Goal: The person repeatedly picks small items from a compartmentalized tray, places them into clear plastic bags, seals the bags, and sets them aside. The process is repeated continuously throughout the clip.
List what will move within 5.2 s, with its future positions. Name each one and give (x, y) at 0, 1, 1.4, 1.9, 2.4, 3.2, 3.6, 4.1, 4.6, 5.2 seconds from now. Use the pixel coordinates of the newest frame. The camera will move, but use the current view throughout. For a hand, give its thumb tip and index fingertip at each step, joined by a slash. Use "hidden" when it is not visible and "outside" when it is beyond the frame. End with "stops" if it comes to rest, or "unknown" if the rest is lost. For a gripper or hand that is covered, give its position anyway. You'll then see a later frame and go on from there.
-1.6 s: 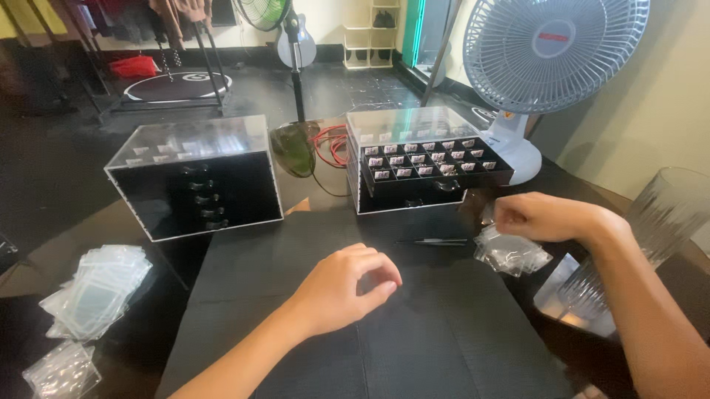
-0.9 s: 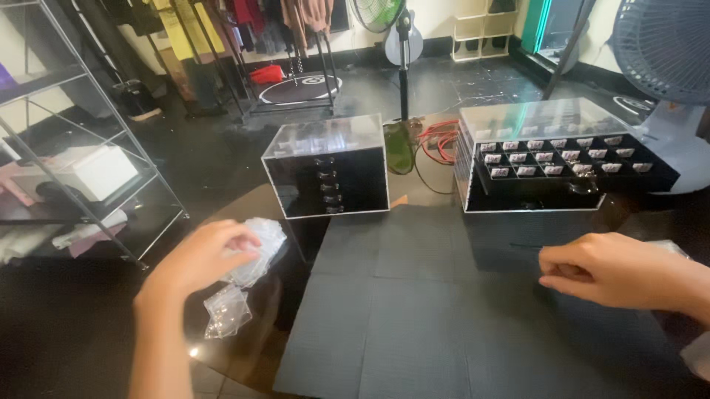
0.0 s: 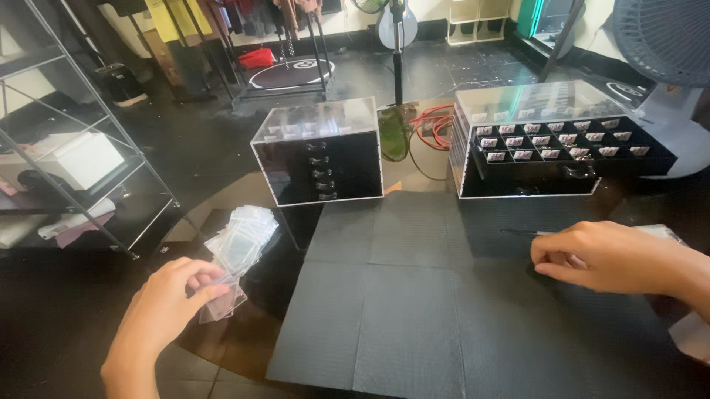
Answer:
metal tweezers: (526, 233) hidden hidden hidden hidden (551, 228) (621, 184) (667, 126) stops
small clear plastic bag: (220, 296) (498, 272) (505, 267) (491, 268) (503, 259) (487, 234) (487, 234) (490, 239) (489, 239) (485, 235)
left hand: (226, 288)/(225, 281) (526, 258)/(516, 235) (517, 246)/(516, 244) (518, 249)/(500, 246) (520, 270)/(534, 229) (504, 244)/(507, 213) (510, 243)/(510, 210) (513, 251)/(510, 217) (514, 253)/(512, 219) (505, 250)/(500, 216)
right hand: (542, 270)/(548, 278) (522, 244)/(512, 254) (521, 247)/(523, 257) (511, 249)/(505, 249) (510, 253)/(514, 254) (550, 233)/(552, 230) (607, 181)/(599, 158) (651, 131)/(643, 131) (645, 132)/(641, 135) (646, 129)/(653, 132)

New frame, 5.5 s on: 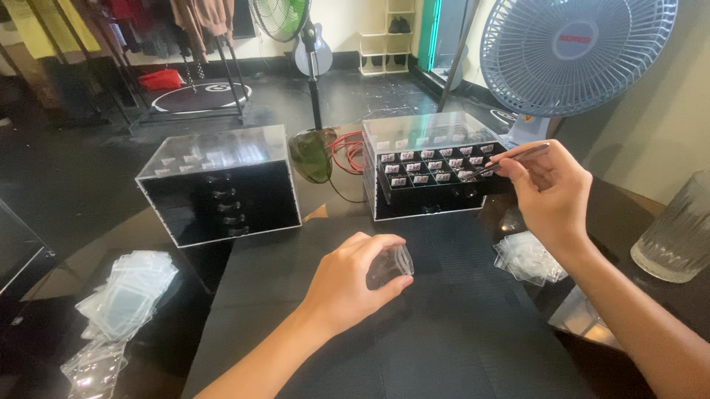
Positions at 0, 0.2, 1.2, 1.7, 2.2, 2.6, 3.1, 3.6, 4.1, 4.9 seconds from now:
metal tweezers: (513, 157) (512, 158) (493, 174) (445, 210) hidden hidden hidden (442, 259) stops
small clear plastic bag: (390, 265) (390, 265) (389, 260) (384, 255) (387, 263) (414, 277) (408, 286) (506, 266) (528, 255) hidden
small clear plastic bag: (93, 366) (93, 366) (93, 366) (93, 366) (93, 366) (93, 366) (93, 366) (93, 366) (93, 366) (78, 375)
left hand: (406, 279)/(402, 245) (407, 280)/(402, 246) (409, 273)/(399, 241) (404, 264)/(384, 233) (391, 236)/(395, 237) (403, 251)/(408, 262) (404, 258)/(403, 272) (390, 262)/(397, 278) (389, 277)/(388, 287) (96, 372)/(91, 362)
right hand: (502, 158)/(506, 161) (499, 160)/(504, 161) (495, 173)/(493, 167) (442, 224)/(430, 219) (422, 252)/(419, 249) (415, 256)/(411, 258) (412, 260)/(412, 261) (504, 248)/(505, 254) (521, 249)/(521, 225) (429, 289)/(445, 286)

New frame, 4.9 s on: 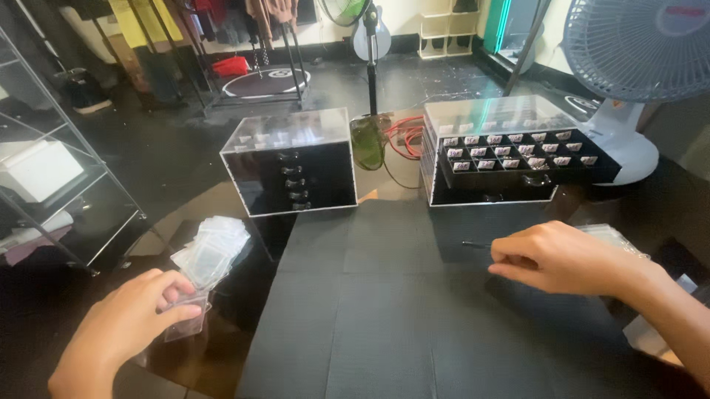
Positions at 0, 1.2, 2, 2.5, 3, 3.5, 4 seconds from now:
metal tweezers: (479, 245) (479, 245) (479, 245) (479, 245) (479, 245) (479, 245) (502, 233)
small clear plastic bag: (186, 309) (463, 257) (467, 275) (479, 268) (487, 255) (459, 234) (453, 230)
left hand: (197, 310)/(192, 302) (484, 254)/(473, 230) (477, 251)/(460, 250) (484, 253)/(465, 254) (492, 272)/(496, 234) (469, 246)/(468, 216) (470, 241)/(464, 215)
right hand: (494, 274)/(511, 273) (480, 245)/(480, 261) (476, 258)/(481, 269) (477, 263)/(478, 266) (475, 255)/(481, 259) (497, 238)/(496, 232) (503, 237)/(507, 230)

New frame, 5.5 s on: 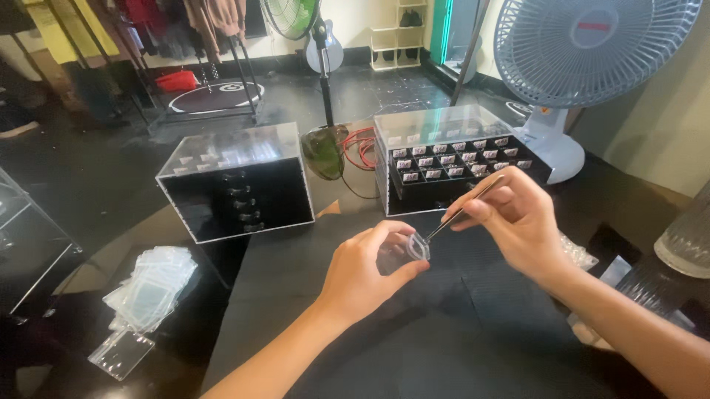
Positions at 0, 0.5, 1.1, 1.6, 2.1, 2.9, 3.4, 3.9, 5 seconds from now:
metal tweezers: (465, 207) (434, 236) hidden hidden hidden (444, 259) stops
small clear plastic bag: (404, 252) (393, 247) (411, 275) (419, 274) (425, 275) (536, 247) hidden hidden hidden
small clear plastic bag: (121, 354) (121, 354) (121, 354) (121, 354) (121, 354) (121, 354) (121, 354) (105, 365) (394, 271)
left hand: (426, 267)/(411, 234) (413, 248)/(405, 235) (423, 259)/(408, 233) (420, 248)/(416, 251) (423, 248)/(421, 247) (384, 246)/(377, 250) (125, 320)/(114, 314) (96, 370)/(96, 360) (401, 250)/(399, 249)
right hand: (467, 199)/(469, 194) (437, 242)/(437, 241) (420, 258)/(414, 256) (423, 256)/(418, 256) (430, 256)/(427, 258) (537, 245)/(554, 238) (478, 271)/(494, 274) (465, 275)/(472, 279) (407, 249)/(402, 260)

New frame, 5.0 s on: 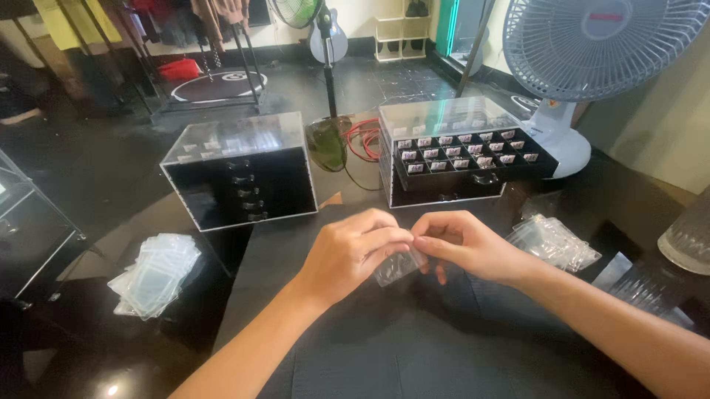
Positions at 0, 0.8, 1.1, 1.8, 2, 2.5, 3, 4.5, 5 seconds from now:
metal tweezers: (452, 252) (452, 252) (452, 252) (452, 252) (467, 241) (530, 141) (532, 135) (523, 146) (466, 183)
small clear plastic bag: (399, 263) (401, 260) (407, 256) (390, 240) (390, 241) (392, 245) stops
left hand: (407, 243)/(405, 241) (409, 241)/(403, 239) (424, 274)/(421, 228) (407, 251)/(403, 219) (409, 250)/(403, 222) (413, 251)/(406, 225) (415, 254)/(409, 228) (417, 258)/(410, 233) (418, 251)/(399, 241)
right hand: (412, 242)/(407, 253) (417, 253)/(409, 247) (411, 253)/(409, 253) (445, 232)/(446, 226) (455, 246)/(462, 243) (523, 137)/(533, 138) (520, 138)/(526, 146) (529, 136)/(533, 141) (456, 199)/(453, 197)

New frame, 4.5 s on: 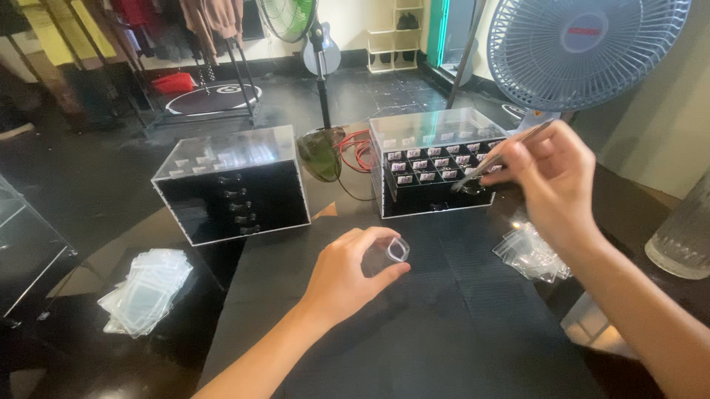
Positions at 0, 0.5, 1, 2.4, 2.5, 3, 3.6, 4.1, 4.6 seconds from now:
metal tweezers: (499, 156) (449, 193) (434, 265) (434, 265) (434, 265) (434, 265) (434, 265) (434, 265) hidden
small clear plastic bag: (386, 254) (382, 256) (398, 259) (530, 249) (530, 249) hidden hidden hidden hidden
small clear plastic bag: hidden hidden hidden hidden hidden hidden (138, 295) (141, 287) (387, 267)
left hand: (405, 266)/(398, 241) (406, 260)/(388, 250) (392, 243)/(396, 243) (392, 261)/(398, 274) (392, 265)/(398, 277) (235, 248)/(233, 259) (139, 307)/(124, 279) (156, 274)/(147, 267) (399, 244)/(390, 228)
right hand: (508, 146)/(513, 151) (441, 208)/(439, 206) (419, 233)/(413, 242) (521, 229)/(525, 236) (522, 228)/(533, 236) (479, 251)/(488, 259) (458, 261)/(464, 265) (448, 265)/(453, 274) (402, 245)/(395, 252)

